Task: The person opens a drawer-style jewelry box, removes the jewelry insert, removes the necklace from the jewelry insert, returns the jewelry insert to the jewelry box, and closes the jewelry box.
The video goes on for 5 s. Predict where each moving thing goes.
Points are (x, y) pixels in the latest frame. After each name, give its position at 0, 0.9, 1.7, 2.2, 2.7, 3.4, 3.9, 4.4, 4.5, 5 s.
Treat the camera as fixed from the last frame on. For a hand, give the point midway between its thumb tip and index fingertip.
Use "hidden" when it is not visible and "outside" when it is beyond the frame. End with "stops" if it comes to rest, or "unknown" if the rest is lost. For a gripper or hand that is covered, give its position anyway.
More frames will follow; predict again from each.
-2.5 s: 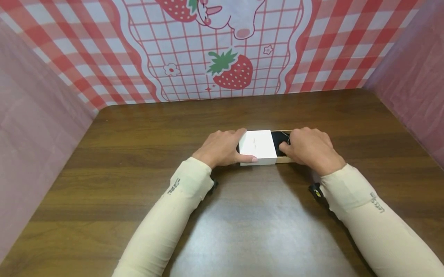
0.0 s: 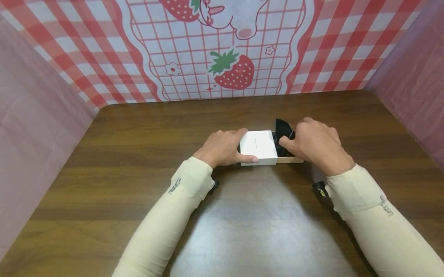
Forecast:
black square jewelry insert: (285, 132) (289, 127) (291, 119) (292, 114) (293, 110) (299, 101) (302, 98) (304, 96) stops
thin silver necklace: (291, 135) (284, 143) (284, 142) (285, 141) (286, 140) (288, 138) (291, 138) stops
right hand: (295, 146) (297, 134) (296, 124) (298, 121) (300, 118) (307, 109) (310, 106) (312, 105) (313, 105) (315, 107)

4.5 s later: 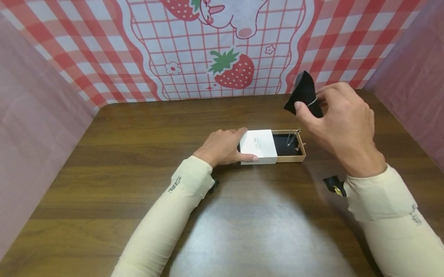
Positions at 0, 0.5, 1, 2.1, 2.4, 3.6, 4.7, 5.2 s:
black square jewelry insert: (304, 95) (306, 95) (302, 102) (342, 93) (342, 94) (344, 97) (340, 101) (339, 103)
thin silver necklace: (293, 137) (293, 140) (289, 140) (323, 130) (325, 133) (328, 131) (325, 134) (324, 135)
right hand: (312, 104) (315, 106) (312, 114) (351, 101) (352, 103) (353, 103) (348, 107) (345, 108)

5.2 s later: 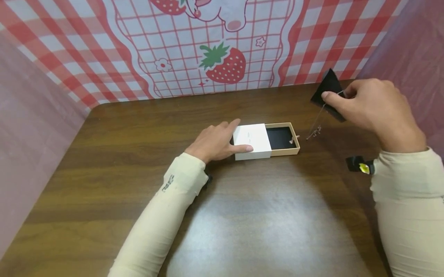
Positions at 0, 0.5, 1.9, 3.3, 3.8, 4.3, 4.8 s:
black square jewelry insert: (330, 94) (328, 95) (321, 101) (312, 107) (308, 108) (307, 107) (305, 105)
left hand: (249, 133) (252, 123) (277, 126) (294, 119) (299, 115) stops
right hand: (337, 99) (336, 102) (327, 109) (318, 116) (316, 119) (315, 119) (310, 113)

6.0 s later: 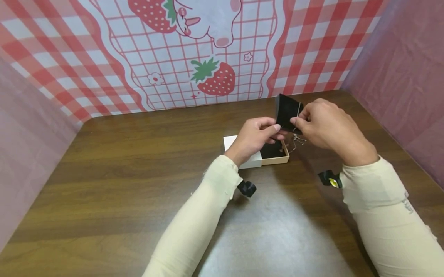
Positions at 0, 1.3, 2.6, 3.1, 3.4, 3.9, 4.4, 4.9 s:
left hand: (286, 127) (282, 126) (276, 124) stops
right hand: (299, 123) (305, 117) (308, 114) (309, 113) (310, 112) (314, 112) (319, 109) (322, 109)

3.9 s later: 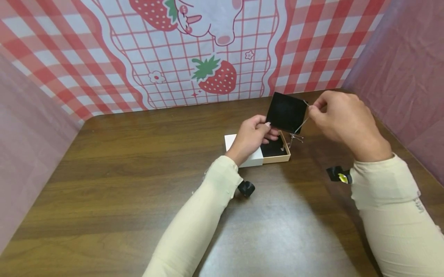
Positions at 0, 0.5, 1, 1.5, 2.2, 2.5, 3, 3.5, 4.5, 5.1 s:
thin silver necklace: (298, 132) (299, 132) (300, 133) (301, 133) (301, 134) (298, 137) (301, 138) (303, 139) (306, 140) (307, 141)
right hand: (316, 110) (321, 108) (324, 107) (326, 106) (330, 107) (331, 106) (332, 107) (332, 111) (335, 118) (330, 122)

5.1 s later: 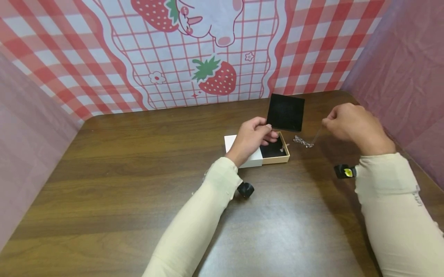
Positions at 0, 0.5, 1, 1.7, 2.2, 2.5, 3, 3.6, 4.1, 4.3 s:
right hand: (329, 123) (326, 127) (329, 120) (321, 117) (312, 121) (308, 123) (306, 116) (299, 117) stops

